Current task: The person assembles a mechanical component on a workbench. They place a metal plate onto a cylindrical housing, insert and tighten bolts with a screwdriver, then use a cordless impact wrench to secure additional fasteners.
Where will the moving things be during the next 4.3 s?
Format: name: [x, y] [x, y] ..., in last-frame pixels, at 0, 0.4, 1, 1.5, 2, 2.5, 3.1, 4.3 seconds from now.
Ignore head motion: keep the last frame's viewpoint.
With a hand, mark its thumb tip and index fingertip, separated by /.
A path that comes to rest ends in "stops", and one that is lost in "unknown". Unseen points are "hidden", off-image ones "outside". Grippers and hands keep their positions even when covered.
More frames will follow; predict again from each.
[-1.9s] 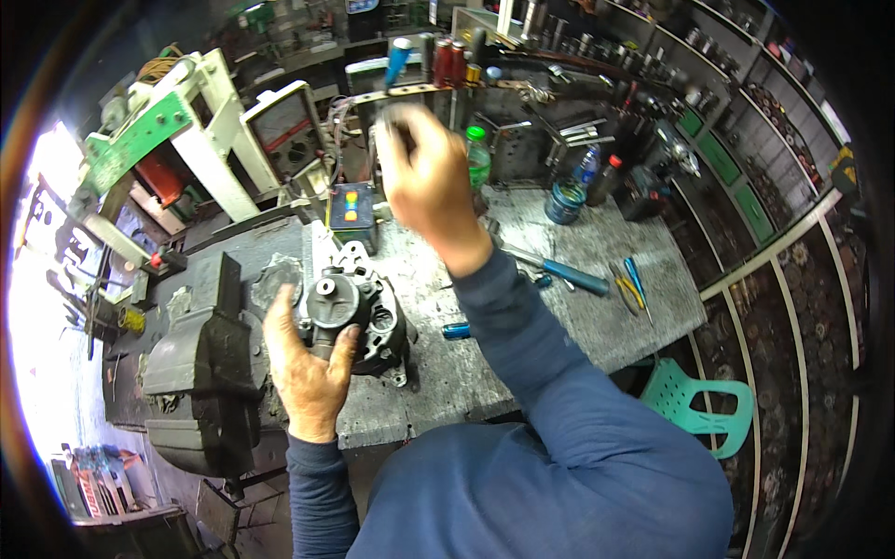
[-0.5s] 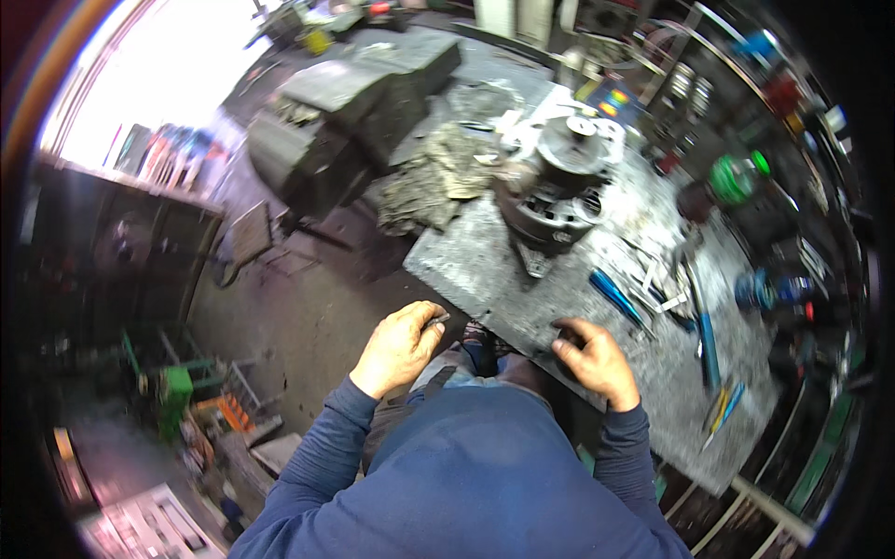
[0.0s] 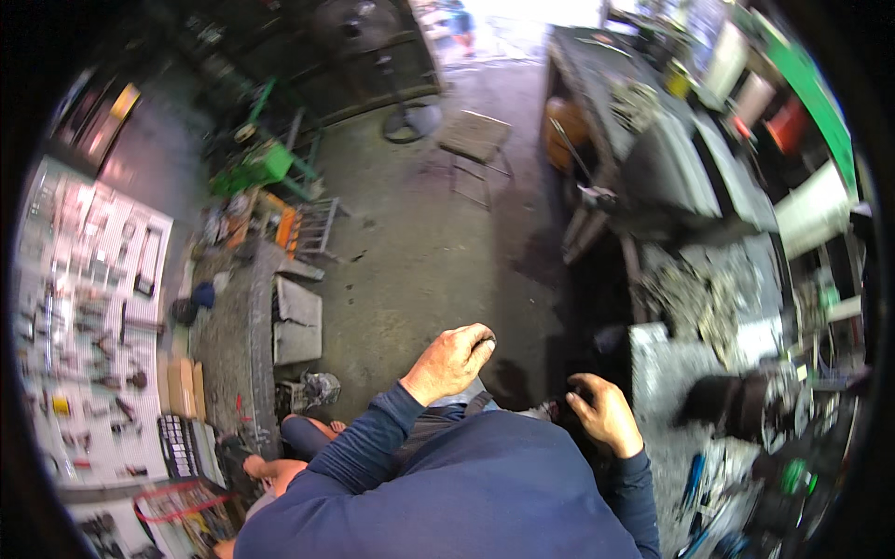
dark steel socket extension bar: hidden hidden hidden hidden [253, 40] [250, 31] [226, 119] [296, 287]
small dark socket bit: [484, 342] [312, 261] hidden hidden hidden hidden [211, 125] hidden
left hand: [490, 345]/[489, 340] [317, 253]/[320, 263] [326, 333]/[327, 334] [283, 231]/[287, 231] [292, 186]/[295, 188] [264, 168]/[266, 171] [206, 128]/[204, 130] [286, 259]/[311, 286]
right hand: [571, 398]/[575, 381] [443, 277]/[446, 266] [356, 128]/[357, 125] [274, 54]/[277, 51] [259, 35]/[261, 35] [257, 28]/[259, 26] [229, 111]/[227, 117] [303, 255]/[314, 260]

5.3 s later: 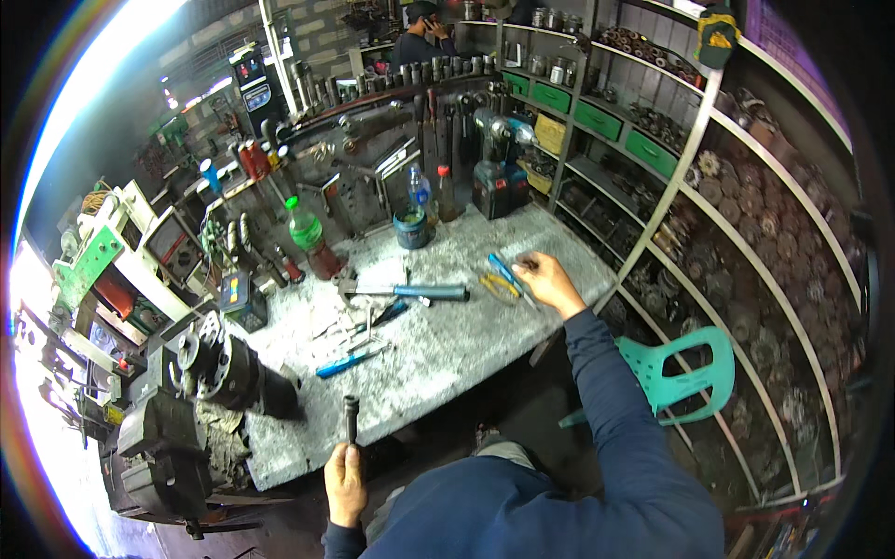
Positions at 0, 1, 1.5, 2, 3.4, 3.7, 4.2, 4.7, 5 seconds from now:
dark steel socket extension bar: [351, 422] [375, 386] [418, 370] [461, 343] [289, 460] [272, 430] [268, 439] [250, 417] [261, 433]
bright blue cordless impact wrench: [517, 143] [517, 143] [512, 147] [549, 164] [429, 305] [331, 330] [282, 341] [268, 366] [261, 379]
left hand: [352, 449]/[359, 464] [385, 405]/[396, 420] [435, 384]/[447, 393] [479, 357]/[487, 367] [315, 489]/[326, 483] [277, 461]/[274, 456] [248, 458]/[269, 488] [245, 440]/[233, 434] [245, 448]/[248, 455]
right hand: [513, 266]/[520, 260] [501, 174]/[502, 169] [509, 167]/[505, 152] [526, 176]/[528, 169] [454, 319]/[430, 293] [388, 350]/[361, 321] [357, 353]/[301, 317] [326, 391]/[312, 370] [324, 406]/[299, 382]

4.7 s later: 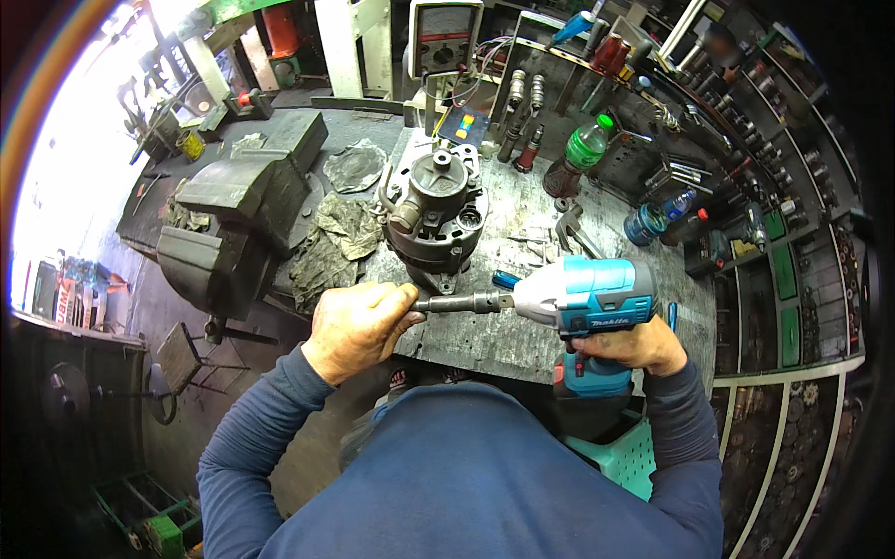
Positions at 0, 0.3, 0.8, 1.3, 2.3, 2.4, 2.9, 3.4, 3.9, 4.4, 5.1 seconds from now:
dark steel socket extension bar: [454, 303] [456, 330] [467, 342] [576, 323] [598, 338] [586, 344] [583, 334] [580, 336] [629, 332] [622, 355] [508, 356]
bright blue cordless impact wrench: [590, 314] [589, 331] [591, 365] [711, 362] [706, 245] [710, 248] [716, 254] stops
dark grey-teal cordless impact wrench: [738, 232] [738, 232] [738, 232] [738, 232] [738, 232] [738, 232] [740, 225] [742, 270] [766, 330] [720, 352] [643, 357]
left hand: [423, 320]/[413, 304] [423, 333]/[408, 336] [435, 344]/[407, 352] [553, 332]/[550, 327] [602, 359]/[586, 375] [592, 365]/[578, 383] [587, 357]/[576, 371] [582, 357]/[572, 370] [625, 350]/[618, 352] [601, 375]/[593, 366] [486, 362]/[461, 385]
right hand: [578, 353]/[570, 317] [568, 367]/[562, 325] [563, 397]/[562, 368] [677, 385]/[683, 360] [680, 238]/[686, 232] [680, 248]/[689, 237] [723, 229]/[724, 213] [727, 266]/[729, 255] [749, 342]/[750, 331] [688, 378]/[686, 356] [608, 387]/[605, 355]

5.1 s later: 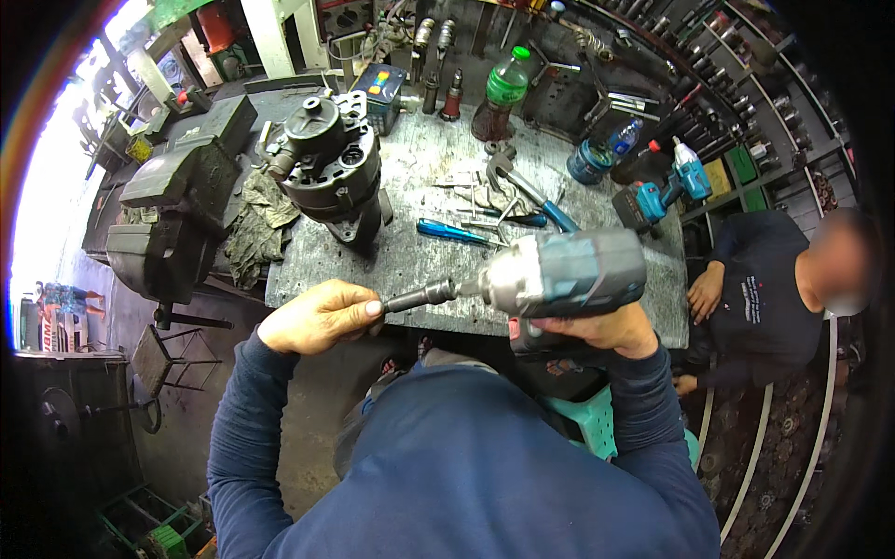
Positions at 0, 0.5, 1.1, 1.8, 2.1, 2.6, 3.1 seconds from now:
dark steel socket extension bar: [414, 299] [444, 282] [437, 257] [473, 269] [479, 268] [485, 251] [470, 244]
dark grey-teal cordless impact wrench: [565, 284] [571, 267] [553, 261] [582, 282] [583, 271] [578, 268] [599, 250]
left hand: [385, 306]/[370, 336] [418, 285]/[396, 319] [406, 271]/[399, 252] [445, 272]/[428, 285] [453, 260]/[432, 307] [455, 264]/[439, 258] [431, 265]/[421, 249]
right hand: [535, 327]/[527, 289] [542, 305]/[542, 266] [526, 301]/[527, 261] [548, 316]/[555, 274] [552, 306]/[557, 267] [556, 298]/[542, 287] [560, 301]/[574, 233]

